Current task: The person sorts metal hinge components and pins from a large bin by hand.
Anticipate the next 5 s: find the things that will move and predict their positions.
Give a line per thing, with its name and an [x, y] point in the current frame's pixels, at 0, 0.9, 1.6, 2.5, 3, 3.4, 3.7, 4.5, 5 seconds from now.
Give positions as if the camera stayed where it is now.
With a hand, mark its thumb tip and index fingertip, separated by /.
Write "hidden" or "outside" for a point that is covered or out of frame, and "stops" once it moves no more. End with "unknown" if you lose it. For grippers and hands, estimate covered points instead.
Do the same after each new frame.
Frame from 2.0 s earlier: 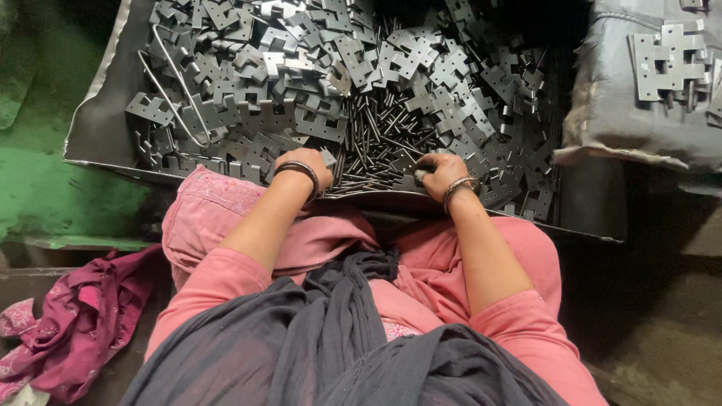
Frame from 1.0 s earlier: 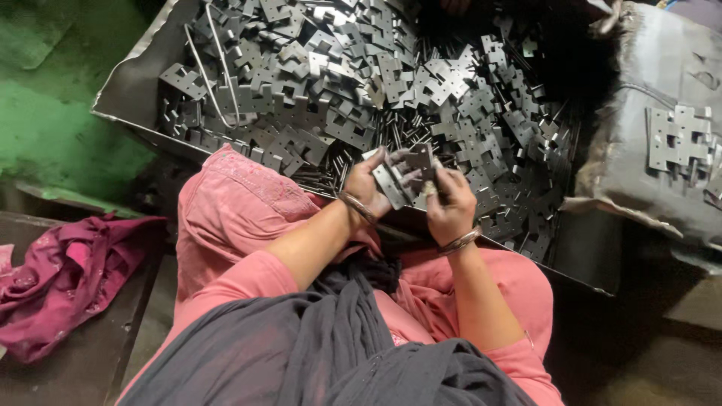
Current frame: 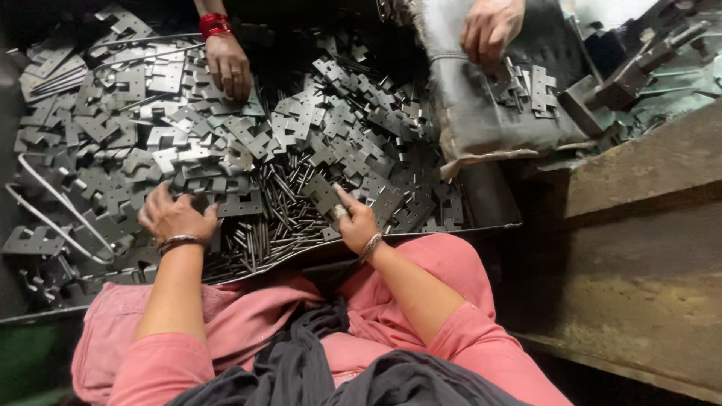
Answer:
notched steel hinge leaf: [324, 197] [334, 198] [349, 172] hidden hidden hidden hidden hidden hidden
steel hinge leaf with pin: hidden [253, 219] [199, 226] [277, 220] [175, 222] [259, 225] [249, 232] [487, 41] [479, 87]
notched steel hinge leaf: hidden [345, 226] [345, 226] [348, 222] [348, 210] [308, 172] [264, 228] [488, 41] [479, 87]
left hand: [212, 205]/[189, 200] [239, 225]/[244, 223] [203, 205]/[215, 201] [267, 232]/[272, 214] [188, 203]/[185, 192] [254, 205]/[266, 192] [226, 212]/[258, 210] [209, 248]/[174, 233] [184, 217]/[179, 215]
right hand: [338, 209]/[335, 186] [345, 206]/[342, 185] [366, 177]/[362, 160] [357, 215]/[337, 198] [352, 221]/[340, 202] [317, 186]/[307, 161] [265, 246]/[244, 221] [495, 72]/[496, 45] [395, 159]/[392, 132]

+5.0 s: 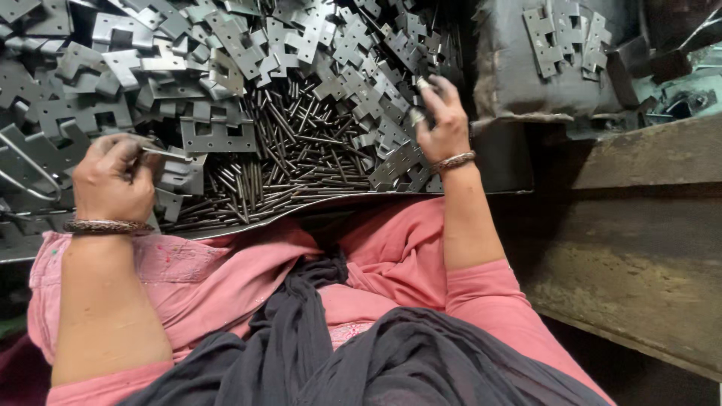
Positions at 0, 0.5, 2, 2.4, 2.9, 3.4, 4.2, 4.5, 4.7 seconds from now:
steel hinge leaf with pin: [171, 167] [53, 165] [213, 177] [140, 150] [172, 166] [262, 179] [221, 175] [304, 145] [378, 133]
notched steel hinge leaf: hidden hidden [333, 145] [322, 142] [381, 116] [291, 150] [229, 179] [314, 141] [380, 136]
left hand: [156, 156]/[150, 151] [99, 172]/[55, 113] [206, 192]/[206, 188] [181, 140]/[182, 141] [207, 138]/[209, 126] [281, 154]/[295, 140] [213, 141]/[265, 138] [291, 165]/[286, 118] [203, 160]/[158, 138]
right hand: [419, 115]/[422, 82] [399, 181]/[398, 116] [361, 149]/[360, 132] [352, 136]/[350, 125] [404, 115]/[400, 99] [300, 147]/[289, 115] [273, 220]/[246, 187] [345, 159]/[336, 122] [400, 142]/[389, 114]

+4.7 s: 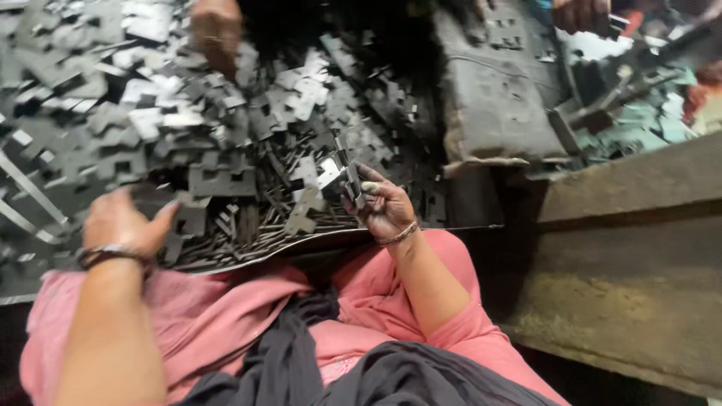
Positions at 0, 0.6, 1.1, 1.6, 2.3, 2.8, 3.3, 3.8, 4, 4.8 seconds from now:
steel hinge leaf with pin: [347, 175] [487, 85] [483, 108] [483, 108] hidden hidden hidden hidden hidden hidden
notched steel hinge leaf: [350, 177] [487, 85] [483, 108] [483, 108] hidden hidden hidden hidden hidden hidden
notched steel hinge leaf: hidden hidden [314, 173] [346, 145] [333, 185] [333, 180] [334, 184] [300, 181] [259, 231] [467, 93]
steel hinge leaf with pin: hidden hidden hidden [189, 214] [136, 193] [181, 203] [223, 225] [230, 220] [253, 231] [467, 93]
left hand: [186, 209]/[142, 191] [154, 232]/[76, 221] [184, 233]/[123, 206] [209, 225]/[185, 204] [146, 187]/[139, 181] [180, 183]/[192, 173] [212, 223]/[214, 222] [238, 192]/[250, 182] [241, 195]/[270, 190] [188, 207]/[162, 190]
right hand: [367, 183]/[356, 160] [490, 110]/[492, 87] [319, 182]/[325, 156] [376, 145]/[379, 136] [341, 185]/[339, 163] [341, 181]/[342, 162] [342, 180]/[343, 161] [317, 197]/[312, 156] [285, 242]/[263, 215] [480, 103]/[491, 70]

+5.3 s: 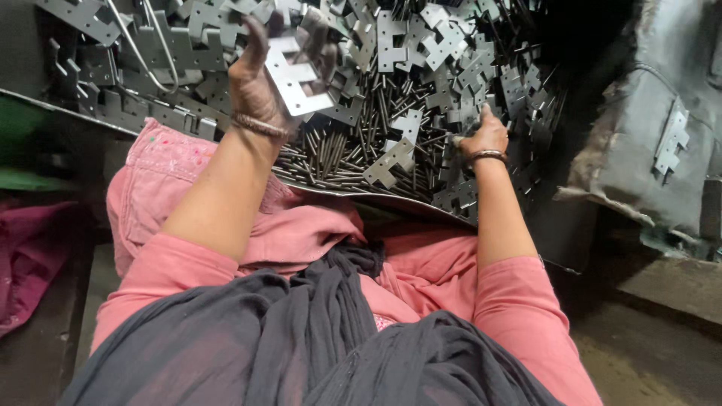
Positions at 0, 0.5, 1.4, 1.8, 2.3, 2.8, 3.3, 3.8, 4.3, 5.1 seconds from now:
steel hinge leaf with pin: [296, 77] [347, 133] [320, 103] [380, 166] [685, 126] [676, 127] stops
notched steel hinge leaf: [468, 118] [474, 132] [476, 141] [385, 168] [685, 126] [676, 127] stops
steel hinge leaf with pin: hidden hidden hidden hidden hidden [347, 81] [343, 88] [335, 89] [368, 146] [500, 109]
notched steel hinge leaf: hidden hidden hidden hidden hidden hidden [475, 112] [517, 139] [376, 149] [507, 111]
left hand: [270, 25]/[299, 24] [339, 158]/[345, 118] [351, 105]/[348, 89] [375, 118]/[395, 130] [326, 98]/[284, 73] [344, 81]/[328, 74] [344, 116]/[354, 104] [346, 110]/[338, 101] [351, 100]/[383, 118] [392, 130]/[394, 131]
right hand: [456, 138]/[486, 105] [490, 134]/[484, 134] [473, 150]/[480, 129] [392, 178]/[391, 145] [665, 124]/[708, 93] [494, 105]/[523, 77] [473, 117]/[478, 108] [525, 126]/[523, 115] [379, 168]/[382, 131] [511, 142]/[521, 106]

